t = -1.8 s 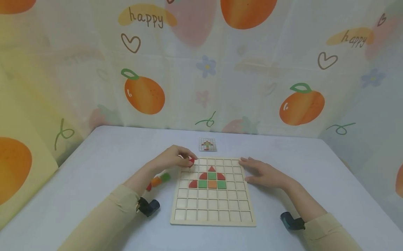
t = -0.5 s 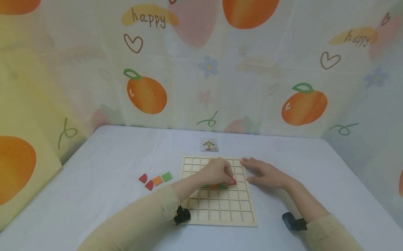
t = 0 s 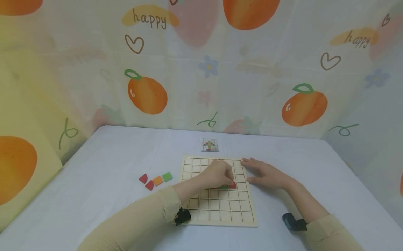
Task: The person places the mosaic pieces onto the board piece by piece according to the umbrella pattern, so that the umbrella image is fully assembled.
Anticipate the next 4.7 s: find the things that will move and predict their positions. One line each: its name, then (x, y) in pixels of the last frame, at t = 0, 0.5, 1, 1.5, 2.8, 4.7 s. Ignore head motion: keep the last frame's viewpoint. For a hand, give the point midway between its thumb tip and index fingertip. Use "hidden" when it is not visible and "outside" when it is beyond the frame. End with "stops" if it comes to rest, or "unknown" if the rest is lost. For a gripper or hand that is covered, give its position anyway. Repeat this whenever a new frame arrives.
left hand: (229, 182) (230, 183) (230, 178) (216, 167) (165, 169) (167, 175)

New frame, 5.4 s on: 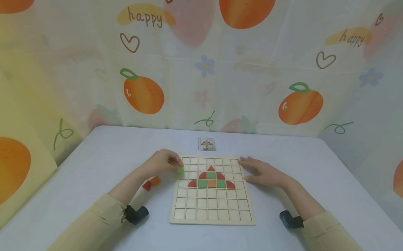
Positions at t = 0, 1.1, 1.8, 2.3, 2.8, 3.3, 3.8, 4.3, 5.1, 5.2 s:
bright green square tile: (181, 172) (212, 190) stops
left hand: (178, 169) (209, 186) (209, 188) (209, 187) (199, 180) (178, 168) (158, 169) (156, 178) stops

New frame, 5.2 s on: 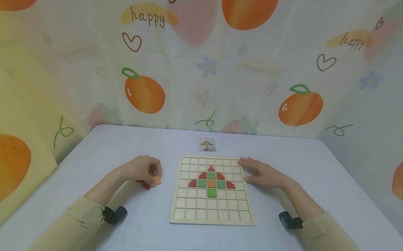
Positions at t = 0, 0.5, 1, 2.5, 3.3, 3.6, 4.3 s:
orange square tile: (157, 180) (163, 178) (177, 180) (210, 199) (212, 203) stops
left hand: (154, 180) (159, 173) (174, 175) (208, 195) (210, 199) (210, 199) (204, 192)

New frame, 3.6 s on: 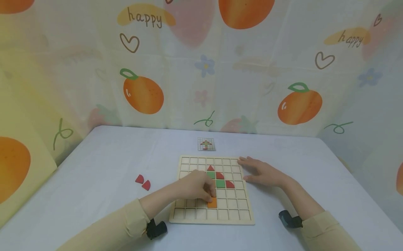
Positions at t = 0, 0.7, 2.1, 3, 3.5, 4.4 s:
left hand: (209, 198) (204, 191) (142, 174) (139, 178) stops

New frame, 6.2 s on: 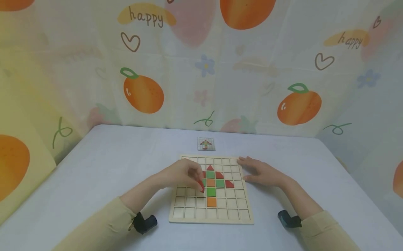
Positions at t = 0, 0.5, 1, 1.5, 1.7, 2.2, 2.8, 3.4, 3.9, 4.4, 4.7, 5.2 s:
red quarter-circle tile: (201, 186) (211, 201) (212, 213) stops
left hand: (199, 185) (210, 198) (211, 209) (211, 210) (211, 210) (209, 203) (181, 180) (155, 173) (146, 181) (146, 184) stops

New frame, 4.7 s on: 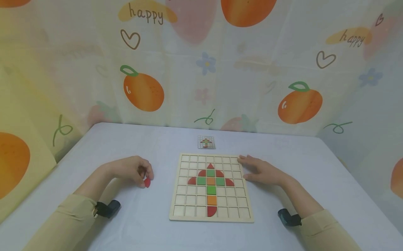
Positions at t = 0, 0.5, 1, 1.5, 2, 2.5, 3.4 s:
red quarter-circle tile: (147, 183) (147, 181) (149, 180) (164, 174) (183, 181) (189, 192) (201, 210)
left hand: (146, 183) (145, 183) (148, 183) (163, 177) (181, 183) (189, 188) (199, 203)

